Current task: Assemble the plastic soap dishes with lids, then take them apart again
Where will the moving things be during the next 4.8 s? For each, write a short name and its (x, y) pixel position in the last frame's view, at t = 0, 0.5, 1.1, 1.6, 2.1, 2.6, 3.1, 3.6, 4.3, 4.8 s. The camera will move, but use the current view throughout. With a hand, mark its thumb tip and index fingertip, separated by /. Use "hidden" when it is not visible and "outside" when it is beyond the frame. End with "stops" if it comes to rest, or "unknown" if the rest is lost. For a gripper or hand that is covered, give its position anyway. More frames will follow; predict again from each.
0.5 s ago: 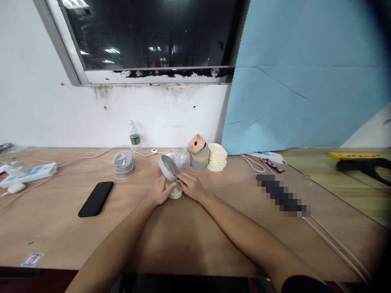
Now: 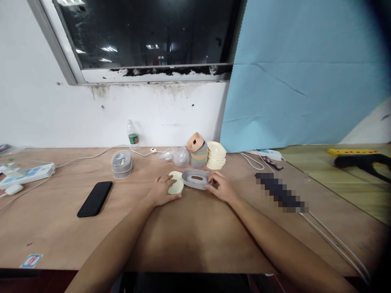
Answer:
cream soap dish tray: (176, 183) (182, 189) (184, 198) (189, 194) (227, 145) (214, 146) stops
gray soap dish with base: (122, 162) (122, 162) (122, 162) (122, 162) (122, 162) (123, 161) (172, 173) (183, 194) stops
clear plastic lid: (122, 157) (122, 157) (122, 157) (122, 157) (122, 158) (123, 157) (172, 169) (183, 185) (156, 165) (157, 167)
left hand: (180, 196)/(177, 181) (181, 205)/(183, 191) (175, 184)/(175, 179) (132, 165)/(115, 160) (129, 166)/(115, 161) (131, 165)/(117, 160) (166, 182)/(162, 168) (177, 191)/(176, 178) (153, 168)/(144, 163) (153, 172)/(147, 165)
right hand: (205, 185)/(208, 183) (209, 173)/(207, 169) (190, 206)/(184, 191) (194, 209)/(187, 187) (226, 149)/(231, 146) (216, 145)/(218, 144) (200, 182)/(200, 170) (191, 195)/(188, 179) (196, 181)/(194, 174) (197, 180)/(194, 174)

